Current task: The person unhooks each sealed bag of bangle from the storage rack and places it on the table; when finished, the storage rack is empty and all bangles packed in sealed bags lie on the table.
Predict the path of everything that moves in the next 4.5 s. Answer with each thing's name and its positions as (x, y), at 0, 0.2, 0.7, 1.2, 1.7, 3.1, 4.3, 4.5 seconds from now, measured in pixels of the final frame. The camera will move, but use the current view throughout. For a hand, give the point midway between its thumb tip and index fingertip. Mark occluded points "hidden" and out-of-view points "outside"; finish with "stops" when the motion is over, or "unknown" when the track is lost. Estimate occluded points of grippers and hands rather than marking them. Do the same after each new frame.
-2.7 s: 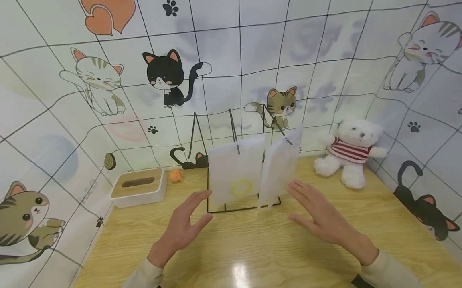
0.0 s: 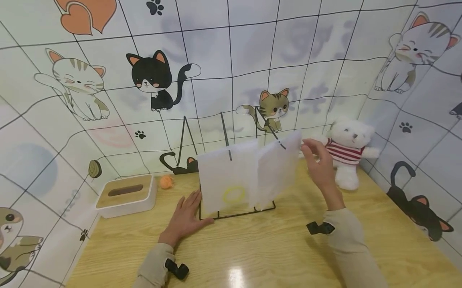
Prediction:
plain translucent white zip bag: (278, 171) (277, 170) (276, 170) (278, 170) (281, 171) (286, 173) (294, 176) (295, 179)
right hand: (306, 144) (305, 146) (308, 148) (312, 150) (313, 151) (317, 149) (323, 149) (325, 149)

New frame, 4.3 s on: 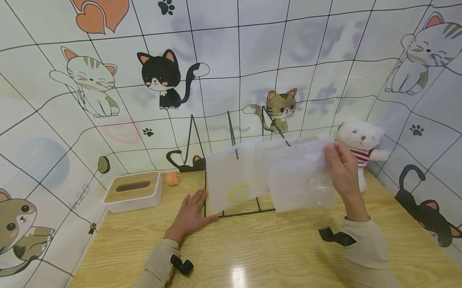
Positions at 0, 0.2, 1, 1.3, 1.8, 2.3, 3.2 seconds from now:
plain translucent white zip bag: (301, 176) (302, 179) (329, 190) (345, 196) (361, 206) (369, 211) (398, 222)
right hand: (330, 149) (332, 149) (358, 160) (376, 164) (393, 172) (401, 181) (432, 187)

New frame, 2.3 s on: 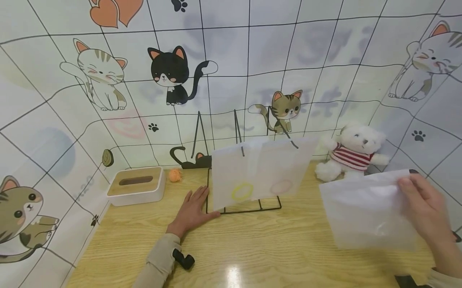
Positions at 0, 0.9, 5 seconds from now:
plain translucent white zip bag: (371, 212) (399, 223) hidden
right hand: (404, 183) (434, 191) unknown

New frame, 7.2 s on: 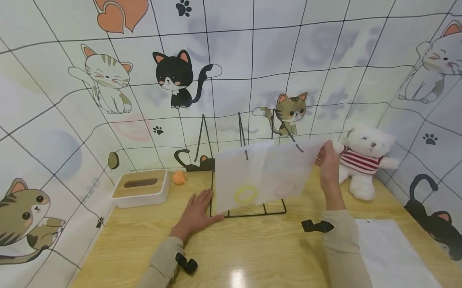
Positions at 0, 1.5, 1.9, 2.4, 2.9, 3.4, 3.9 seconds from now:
zip bag with pink bangle: (291, 170) (293, 171) (295, 172) (296, 174) (297, 177) (299, 178) (301, 178)

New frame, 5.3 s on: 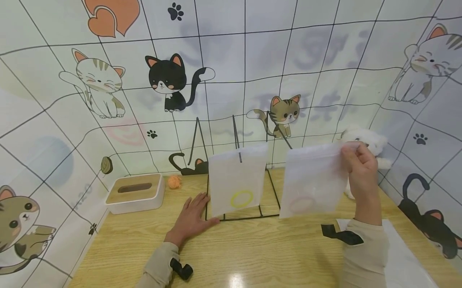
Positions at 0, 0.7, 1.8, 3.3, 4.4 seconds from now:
zip bag with pink bangle: (314, 180) (309, 182) (301, 180) (291, 188) (287, 194)
right hand: (346, 148) (330, 155) (324, 155) (309, 168) (304, 174)

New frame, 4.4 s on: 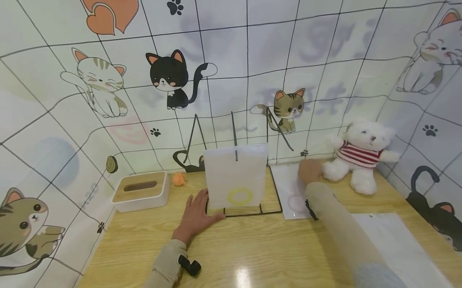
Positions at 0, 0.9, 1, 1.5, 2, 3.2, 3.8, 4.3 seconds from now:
zip bag with pink bangle: (293, 191) (305, 195) stops
right hand: (309, 169) (283, 163) (280, 165) (273, 170) (284, 162) (271, 161) (262, 167) (267, 170)

